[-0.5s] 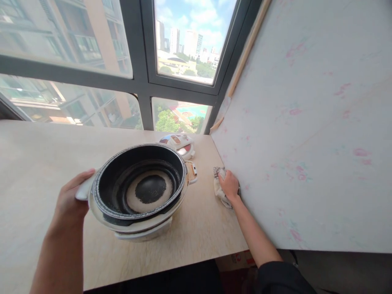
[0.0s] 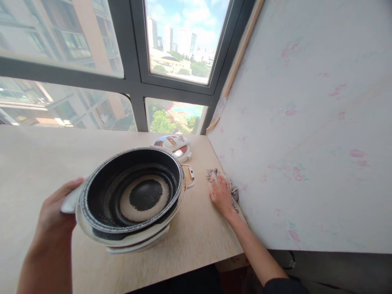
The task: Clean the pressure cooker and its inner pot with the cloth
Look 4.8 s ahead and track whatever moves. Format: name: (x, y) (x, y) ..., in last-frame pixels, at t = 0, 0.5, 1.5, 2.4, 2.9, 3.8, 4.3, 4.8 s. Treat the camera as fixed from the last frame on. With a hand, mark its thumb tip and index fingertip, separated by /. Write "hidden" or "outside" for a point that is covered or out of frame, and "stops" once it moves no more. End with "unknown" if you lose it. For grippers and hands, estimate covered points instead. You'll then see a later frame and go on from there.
white and gold pressure cooker body: hidden (137, 199) (140, 197) (141, 200) (142, 202) (131, 228) (137, 226) (137, 223)
white and red pressure cooker lid: (173, 147) (173, 147) (171, 150) (188, 135) (179, 138) (145, 186) (143, 189) (138, 187)
right hand: (212, 190)/(212, 179) (214, 185)/(214, 175) (163, 143)/(169, 140) (192, 123)/(197, 124) (179, 110)/(184, 112) (129, 167)/(142, 158) (121, 175)/(134, 162) (117, 172)/(132, 160)

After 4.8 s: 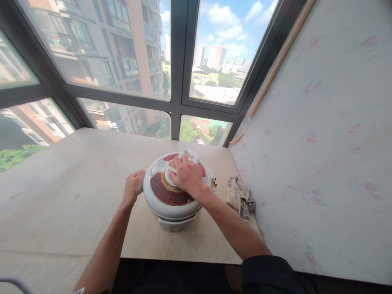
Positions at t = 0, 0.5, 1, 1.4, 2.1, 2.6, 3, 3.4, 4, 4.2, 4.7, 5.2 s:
white and gold pressure cooker body: (173, 209) (176, 210) (177, 210) (177, 209) (178, 210) (178, 210) (178, 209) (177, 208) (177, 206) (179, 207) (209, 211) (230, 208)
white and red pressure cooker lid: (176, 183) (175, 185) (176, 185) (176, 185) (179, 186) (180, 186) (179, 186) (176, 185) (176, 184) (178, 185) (210, 190) (233, 190)
right hand: (169, 170)/(176, 164) (168, 171)/(174, 164) (168, 171)/(175, 164) (168, 170)/(175, 163) (170, 175)/(174, 167) (171, 177)/(172, 168) (171, 179)/(170, 167) (206, 167)/(205, 160) (211, 173)/(212, 182) (213, 174)/(212, 182) (242, 178)/(237, 183) (263, 179)/(257, 183)

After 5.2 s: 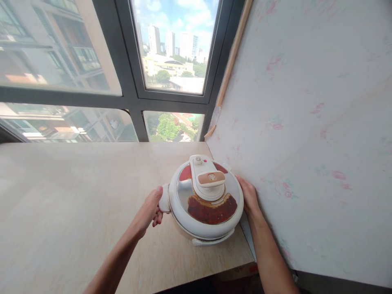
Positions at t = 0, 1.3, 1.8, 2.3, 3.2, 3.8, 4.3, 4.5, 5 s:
left hand: (162, 187)/(166, 201) (134, 232)/(136, 239) (133, 233)/(132, 242) (132, 233)/(130, 243) (133, 231)/(133, 240) stops
right hand: (236, 176)/(232, 180) (152, 253)/(155, 265) (145, 231)/(147, 241) stops

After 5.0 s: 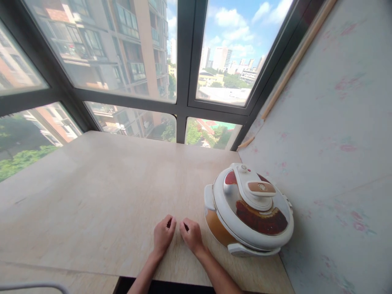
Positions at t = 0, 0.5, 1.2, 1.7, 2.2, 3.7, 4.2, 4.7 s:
white and gold pressure cooker body: (243, 227) (243, 227) (243, 227) (247, 226) (215, 228) (77, 207) (63, 204) (70, 205)
white and red pressure cooker lid: (254, 203) (254, 203) (254, 203) (254, 202) (217, 200) (69, 183) (50, 182) (55, 181)
left hand: (173, 218)/(173, 226) (174, 219)/(173, 227) (200, 207)/(200, 207) (209, 185)/(208, 195) (169, 180)/(170, 192) (51, 167)/(51, 174) unknown
right hand: (182, 223)/(184, 232) (196, 249)/(197, 265) (288, 230)/(279, 225) (280, 190)/(274, 196) (249, 188)/(249, 195) (116, 179)/(133, 181) (108, 181)/(121, 181) (141, 199)/(147, 199)

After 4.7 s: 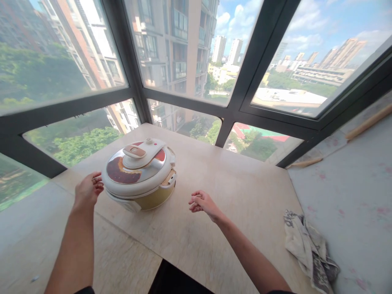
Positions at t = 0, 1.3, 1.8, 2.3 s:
beige patterned cloth: (309, 249) (224, 183) (187, 172) (188, 175)
left hand: (92, 163)/(93, 173) (215, 233)/(217, 235) stops
right hand: (190, 196)/(193, 196) (226, 191)/(226, 182) (178, 179)/(179, 170) (248, 237)/(243, 233)

